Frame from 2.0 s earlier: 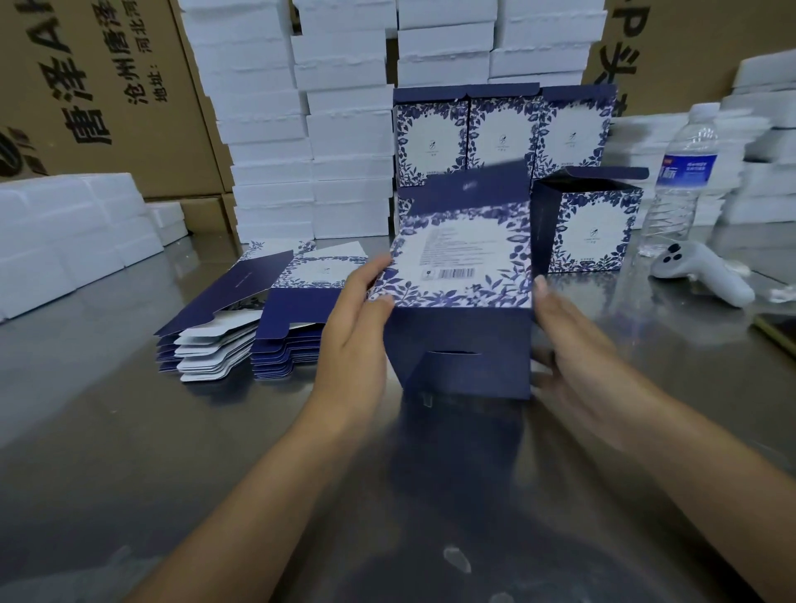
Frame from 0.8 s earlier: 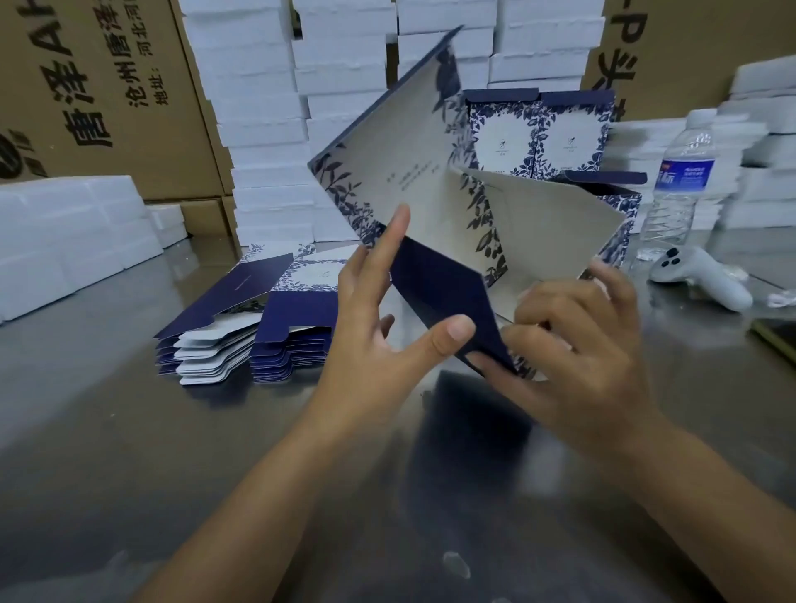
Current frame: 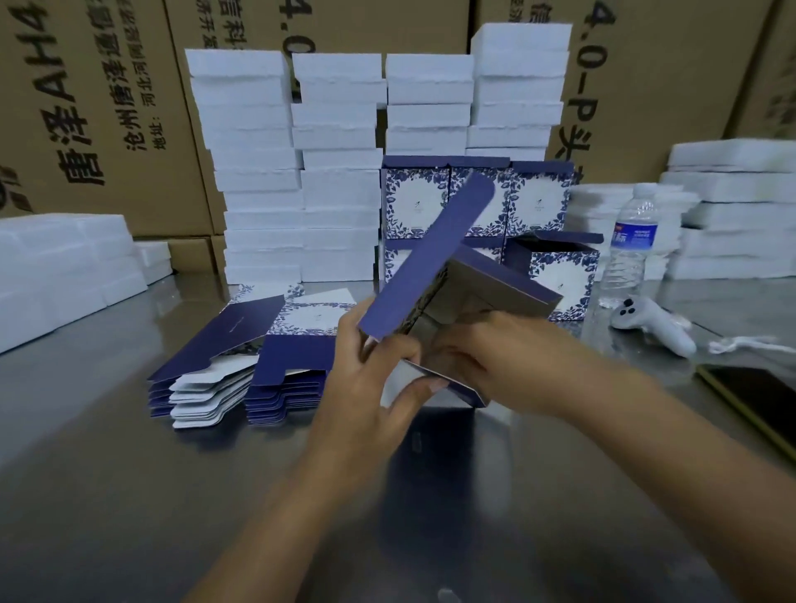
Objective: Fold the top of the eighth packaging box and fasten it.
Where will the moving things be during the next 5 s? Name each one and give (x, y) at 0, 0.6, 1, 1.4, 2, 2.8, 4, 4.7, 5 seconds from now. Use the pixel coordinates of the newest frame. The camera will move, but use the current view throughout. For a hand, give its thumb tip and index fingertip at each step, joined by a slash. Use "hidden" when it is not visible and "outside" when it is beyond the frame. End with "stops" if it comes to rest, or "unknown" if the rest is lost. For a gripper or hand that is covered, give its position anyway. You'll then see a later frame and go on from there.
navy and white floral packaging box: (448, 323) (457, 316) (422, 344) (429, 346) (451, 360) (459, 369) (451, 388) (451, 404) (447, 405)
left hand: (441, 379)/(423, 359) (440, 373)/(423, 333) (414, 345)/(394, 323) (382, 319)/(366, 288) (418, 352)/(432, 337) (429, 354)/(435, 366) (376, 331)/(377, 342) (381, 326)/(384, 313) (372, 327)/(384, 302)
right hand: (438, 345)/(423, 348) (465, 379)/(452, 364) (422, 297)/(427, 323) (494, 316)/(492, 303) (466, 354)/(464, 345) (478, 351)/(484, 369) (513, 344)/(516, 379) (557, 334)/(548, 329) (521, 328)/(502, 363)

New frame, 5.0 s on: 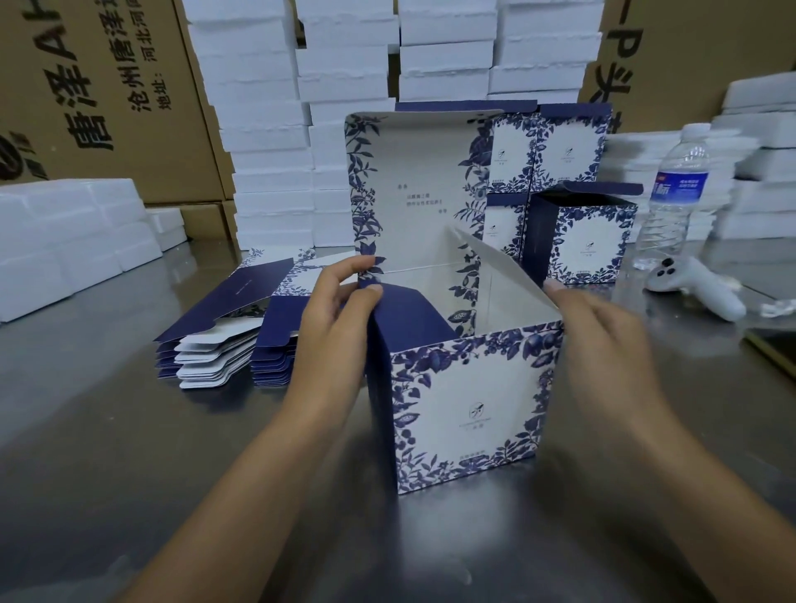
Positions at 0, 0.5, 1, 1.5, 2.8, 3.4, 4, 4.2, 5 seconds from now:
navy and white floral packaging box: (458, 367) (452, 371) (459, 373) (464, 373) (471, 379) (475, 388) (466, 388) stops
left hand: (375, 282)/(388, 254) (372, 284)/(389, 252) (374, 296)/(394, 246) (377, 303)/(389, 249) (372, 274)/(393, 277) (391, 283)/(387, 270) (425, 278)/(420, 284) (424, 279)/(422, 287) (408, 269)/(415, 288)
right hand: (544, 281)/(520, 321) (510, 313)/(546, 355) (497, 288)/(517, 338) (499, 277)/(523, 288) (517, 258)/(488, 272) (423, 263)/(434, 282) (428, 268)/(441, 280) (430, 267)/(441, 279) (449, 263)/(461, 284)

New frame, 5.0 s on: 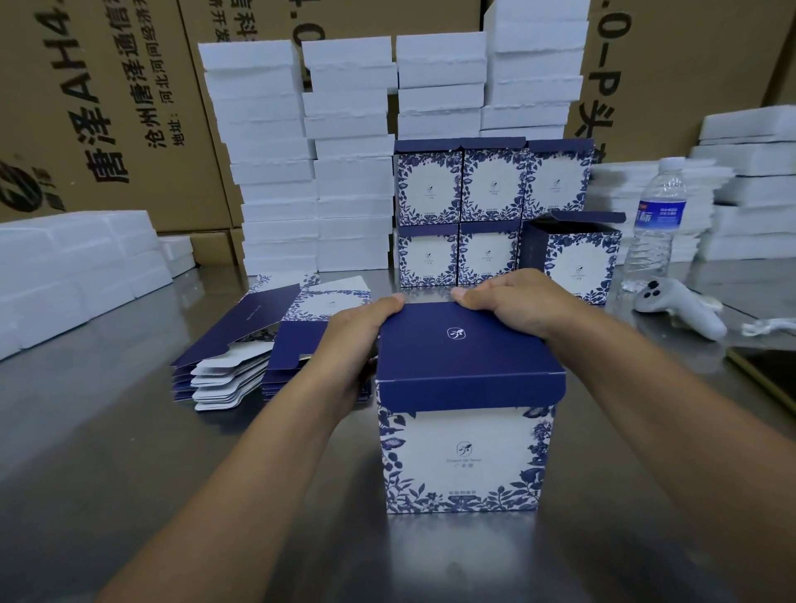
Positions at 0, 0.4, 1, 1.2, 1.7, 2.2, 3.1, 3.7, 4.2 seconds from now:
navy and white floral packaging box: (466, 407) (467, 410) (467, 408) (465, 410) (464, 403) (455, 377) (461, 370) (468, 355) (484, 285)
left hand: (409, 297)/(415, 314) (407, 295)/(405, 313) (403, 293)/(410, 312) (404, 294)/(404, 313) (438, 274)/(426, 305) (458, 337)/(446, 347) (404, 335)/(428, 323) (438, 354)/(429, 313) (404, 382)/(412, 379)
right hand: (446, 291)/(457, 310) (457, 291)/(462, 314) (475, 287)/(477, 315) (487, 288)/(483, 315) (481, 378)/(477, 357) (461, 348)/(466, 342) (522, 329)/(512, 326) (433, 392)/(466, 313) (476, 291)/(490, 250)

